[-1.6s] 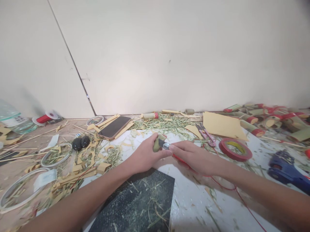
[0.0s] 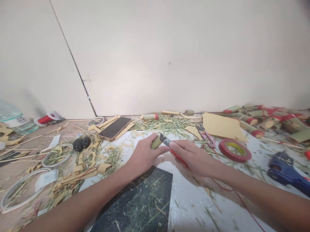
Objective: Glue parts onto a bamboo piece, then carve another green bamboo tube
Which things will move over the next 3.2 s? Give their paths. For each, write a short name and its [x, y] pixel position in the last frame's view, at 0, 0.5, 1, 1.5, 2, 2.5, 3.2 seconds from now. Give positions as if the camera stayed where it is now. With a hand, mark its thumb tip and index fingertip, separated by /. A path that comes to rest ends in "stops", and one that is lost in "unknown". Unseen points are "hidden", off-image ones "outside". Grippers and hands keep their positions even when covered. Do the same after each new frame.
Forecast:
short green bamboo tube: [156, 142] [156, 141] [157, 140] [162, 144] [158, 138] [156, 135] [157, 140]
red utility knife: [175, 151] [176, 151] [177, 150] [184, 139] [183, 146] [180, 151] [184, 143]
left hand: [169, 146]/[158, 148] [169, 146]/[155, 149] [168, 145]/[160, 148] [168, 148]/[164, 137] [164, 139]/[161, 137] [175, 168]/[157, 123] [175, 153]/[161, 128]
right hand: [168, 143]/[181, 159] [169, 142]/[180, 159] [169, 141]/[180, 159] [171, 137]/[174, 132] [171, 138]/[179, 148] [166, 153]/[171, 160] [169, 142]/[176, 147]

